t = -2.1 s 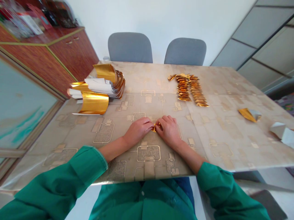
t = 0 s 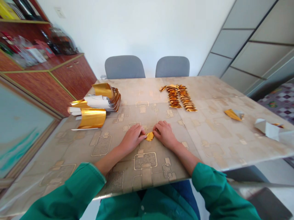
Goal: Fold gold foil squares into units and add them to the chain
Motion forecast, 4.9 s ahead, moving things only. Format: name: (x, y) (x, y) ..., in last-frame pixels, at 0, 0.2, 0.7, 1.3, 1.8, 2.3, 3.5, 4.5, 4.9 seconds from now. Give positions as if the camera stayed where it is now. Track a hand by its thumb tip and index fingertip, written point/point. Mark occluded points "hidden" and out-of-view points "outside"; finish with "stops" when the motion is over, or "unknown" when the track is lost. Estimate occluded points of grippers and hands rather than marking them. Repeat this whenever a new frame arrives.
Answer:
folded gold foil unit: (150, 136) (150, 136) (150, 130) (149, 122) (144, 129) (148, 128) (149, 131) stops
left hand: (146, 135)/(143, 135) (146, 134)/(144, 136) (144, 129)/(146, 128) (146, 130)/(148, 129) (145, 129)/(144, 130) (148, 133)/(146, 126) (144, 133)/(146, 131) (145, 134)/(146, 133) (145, 135)/(147, 134)
right hand: (154, 130)/(154, 131) (152, 130)/(151, 132) (153, 127)/(153, 130) (155, 125)/(153, 125) (147, 133)/(145, 130) (151, 131)/(147, 127) (153, 132)/(150, 129) (155, 131)/(153, 129) (155, 130)/(153, 129)

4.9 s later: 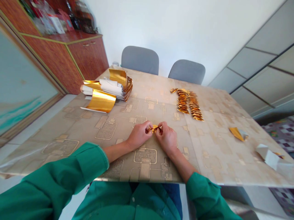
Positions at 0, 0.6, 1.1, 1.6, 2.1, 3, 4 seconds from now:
folded gold foil unit: (154, 128) (154, 127) (169, 119) (183, 113) stops
right hand: (160, 129)/(159, 128) (159, 129)/(158, 127) (174, 120)/(174, 121) (188, 115)/(187, 115) (189, 114)/(190, 113) (187, 114)/(187, 114) (188, 115)/(187, 116)

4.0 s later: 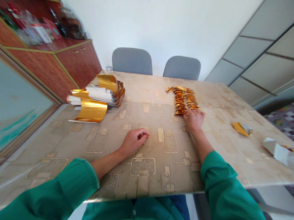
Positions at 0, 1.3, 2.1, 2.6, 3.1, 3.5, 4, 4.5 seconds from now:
gold foil square sheet: (107, 82) (107, 82) (107, 82) (109, 82) (113, 83) (145, 127) stops
left hand: (146, 136)/(149, 137) (146, 136)/(149, 137) (100, 85)/(107, 84) unknown

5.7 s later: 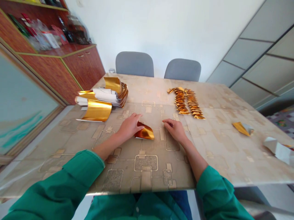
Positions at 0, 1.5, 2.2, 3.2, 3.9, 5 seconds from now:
gold foil square sheet: (145, 131) (154, 145) (151, 135) (151, 132) stops
left hand: (142, 124)/(143, 115) (153, 164)/(161, 151) (144, 138)/(147, 134) (154, 156)/(153, 136) (154, 156)/(154, 137) (141, 151)/(147, 140)
right hand: (166, 123)/(161, 123) (160, 132)/(154, 125) (159, 137)/(155, 138) (158, 131)/(159, 133) (159, 129)/(159, 127) (162, 135)/(160, 132)

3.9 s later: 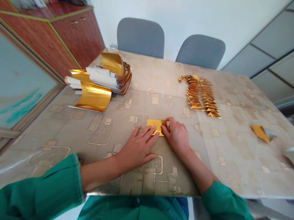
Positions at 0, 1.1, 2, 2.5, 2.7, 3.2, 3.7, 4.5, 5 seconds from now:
left hand: (158, 156)/(159, 134) (144, 148)/(152, 137) (153, 135)/(150, 134) (151, 140)/(151, 139) (155, 150)/(157, 142) (147, 152)/(150, 144) (153, 143)/(154, 139) (152, 137)/(152, 135) (153, 132)/(154, 126)
right hand: (165, 125)/(166, 123) (168, 132)/(166, 129) (160, 133)/(162, 135) (161, 139)/(162, 141) (160, 141)/(161, 140) (165, 137)/(164, 138) (167, 138)/(163, 138) (166, 136)/(165, 138) (164, 131)/(166, 134)

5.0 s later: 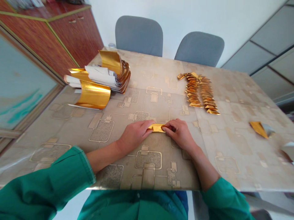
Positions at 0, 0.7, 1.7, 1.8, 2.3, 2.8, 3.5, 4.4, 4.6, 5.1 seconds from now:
left hand: (152, 129)/(153, 123) (160, 150)/(161, 133) (160, 155)/(160, 133) (160, 155)/(159, 132) (160, 155)/(159, 133) (160, 154)/(159, 133) (152, 149)/(154, 133) (151, 147)/(153, 134) (155, 146)/(156, 133) (149, 146)/(151, 134)
right hand: (163, 128)/(165, 131) (162, 127)/(166, 131) (163, 126)/(166, 130) (163, 126)/(166, 130) (163, 125)/(166, 129) (169, 127)/(165, 126) (164, 139)/(160, 133) (167, 142)/(165, 133) (164, 132)/(165, 134) (164, 129)/(166, 131)

